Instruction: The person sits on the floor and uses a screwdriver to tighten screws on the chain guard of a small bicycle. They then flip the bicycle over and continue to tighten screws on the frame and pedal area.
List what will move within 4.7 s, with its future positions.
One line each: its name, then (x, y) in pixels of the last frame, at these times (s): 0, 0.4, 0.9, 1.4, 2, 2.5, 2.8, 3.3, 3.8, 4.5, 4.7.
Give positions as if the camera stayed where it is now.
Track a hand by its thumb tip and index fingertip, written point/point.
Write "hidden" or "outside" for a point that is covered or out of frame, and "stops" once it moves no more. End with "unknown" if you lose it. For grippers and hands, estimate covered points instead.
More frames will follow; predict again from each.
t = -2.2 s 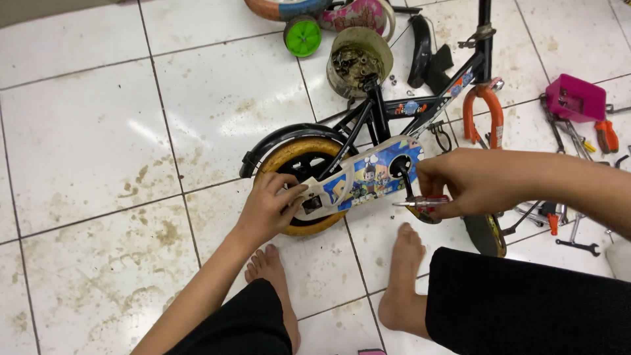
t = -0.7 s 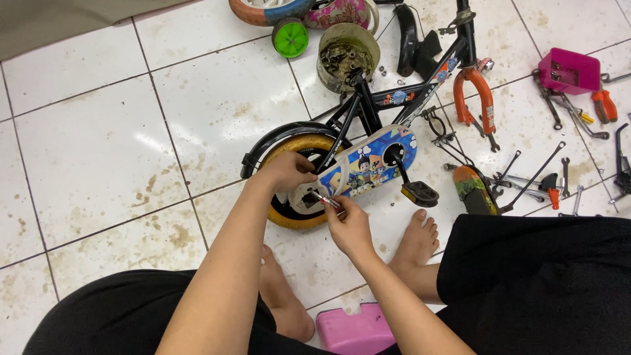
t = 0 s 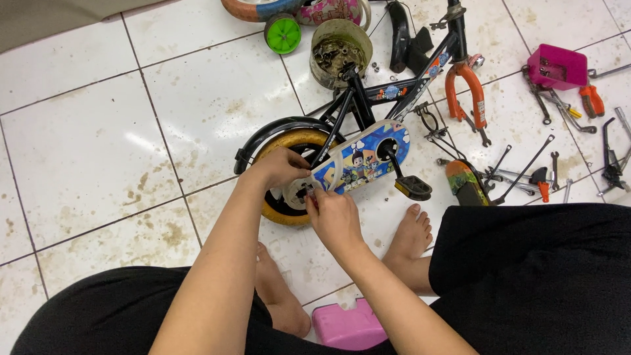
stubby screwdriver with red translucent handle: (314, 195) (320, 193) (312, 198) (318, 192) (362, 215) (441, 203) (435, 216) (409, 222) (378, 255) (358, 264) (326, 203)
left hand: (311, 172)/(309, 167) (310, 170)/(308, 164) (314, 160)/(302, 162) (321, 156)/(304, 159) (308, 154)/(303, 157) (302, 156)/(298, 159) (307, 152)/(301, 173) (304, 156)/(305, 148) (274, 180)/(280, 191) (294, 157)/(283, 181) (291, 163)/(276, 179)
right hand: (309, 199)/(313, 195) (313, 190)/(318, 196) (309, 201)/(311, 194) (307, 193)/(314, 196) (357, 223)/(354, 210) (436, 221)/(431, 205) (434, 234)/(433, 223) (402, 235)/(406, 222) (378, 266)/(374, 252) (361, 278)/(352, 258) (324, 216)/(327, 199)

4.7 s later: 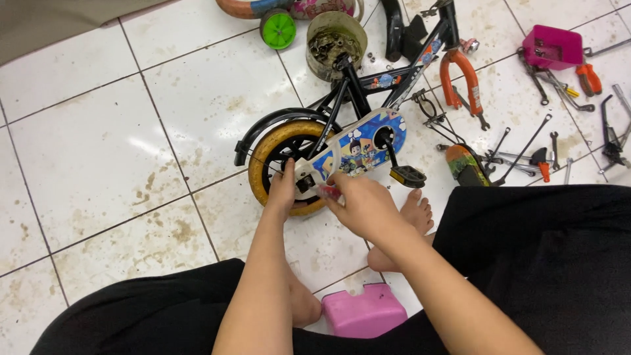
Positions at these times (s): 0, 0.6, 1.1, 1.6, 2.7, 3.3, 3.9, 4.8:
stubby screwdriver with red translucent handle: (330, 189) (318, 181) (321, 182) (313, 179) (320, 188) (322, 185) (317, 184) (309, 183)
left hand: (294, 153)/(280, 171) (298, 154)/(284, 170) (304, 149)/(288, 166) (310, 149)/(291, 163) (295, 161)/(284, 170) (300, 161)/(293, 163) (297, 163)/(293, 166) (297, 163)/(292, 168)
right hand: (329, 202)/(332, 186) (321, 186)/(324, 183) (323, 186)/(327, 180) (306, 189)/(313, 194) (313, 190)/(318, 187) (315, 187)/(320, 186) (307, 192)/(307, 194) (313, 177)/(304, 192)

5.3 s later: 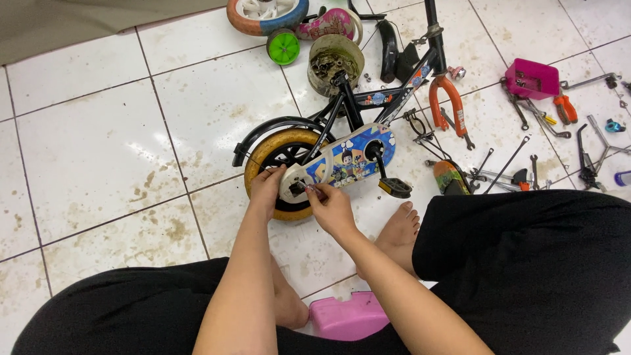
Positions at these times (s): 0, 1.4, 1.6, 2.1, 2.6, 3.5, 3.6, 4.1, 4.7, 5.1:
right hand: (306, 190)/(311, 190) (299, 180)/(303, 194) (304, 178)/(309, 193) (298, 193)/(302, 197) (302, 185)/(298, 197) (308, 183)/(312, 183) (308, 184)/(311, 182) (308, 184)/(312, 183) (301, 190)/(305, 184) (299, 189)/(296, 184)

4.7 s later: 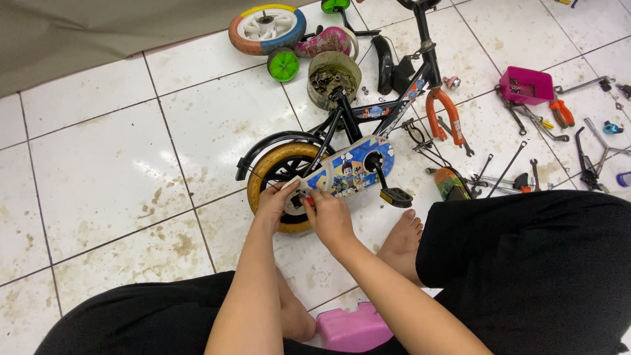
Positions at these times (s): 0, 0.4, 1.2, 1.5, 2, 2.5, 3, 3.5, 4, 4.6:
right hand: (304, 200)/(308, 194) (302, 198)/(299, 194) (299, 191)/(309, 199) (303, 181)/(302, 202) (309, 193)/(310, 189) (306, 200)/(307, 192) (313, 187)/(300, 195) (302, 194)/(296, 195) stops

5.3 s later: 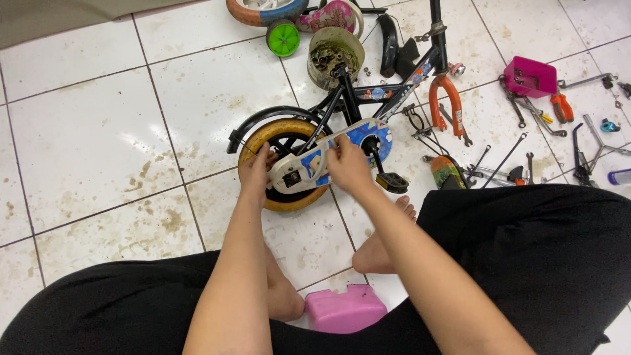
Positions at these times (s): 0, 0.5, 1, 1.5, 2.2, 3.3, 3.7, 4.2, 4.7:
small black children's bicycle: (354, 121) (353, 122) (355, 123) (354, 124) (354, 129) (360, 111) (366, 115) (361, 127) (361, 138)
left hand: (269, 143)/(276, 153) (256, 148)/(275, 157) (251, 146)/(268, 159) (253, 148)/(271, 160) (257, 143)/(269, 160) (284, 143)/(265, 161) (274, 155)/(268, 164) (270, 160)/(267, 168) (272, 162)/(273, 171)
right hand: (327, 153)/(329, 150) (369, 188)/(399, 179) (381, 181)/(407, 170) (376, 184)/(402, 171) (410, 82)/(426, 97) (457, 38)/(467, 56) (457, 52)/(466, 66) (436, 68)/(446, 83) (427, 88)/(437, 101)

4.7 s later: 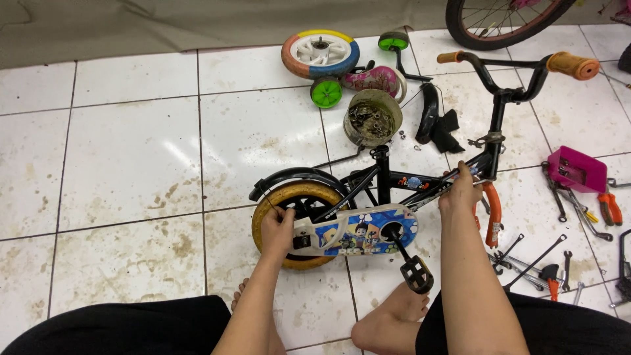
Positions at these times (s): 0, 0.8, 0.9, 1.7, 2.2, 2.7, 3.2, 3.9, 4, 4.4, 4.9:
stubby screwdriver with red translucent handle: hidden (310, 254) (312, 253) (307, 246) (306, 247) (310, 242) (314, 240) (319, 238) (318, 237) (317, 237) hidden
left hand: (290, 210)/(288, 219) (304, 217)/(303, 215) (307, 217)/(305, 217) (309, 217)/(298, 225) (309, 218)/(298, 227) (310, 218)/(298, 226) (304, 215)/(300, 221) (295, 216)/(297, 221) stops
right hand: (462, 163)/(471, 177) (304, 255)/(306, 253) (315, 250)/(310, 253) (307, 249)/(307, 242) (306, 248)/(307, 242) (302, 238)/(309, 241) (307, 246)/(305, 238) (322, 238)/(323, 237) (318, 237)/(319, 236) (316, 237)/(318, 237) (304, 242)/(305, 237)

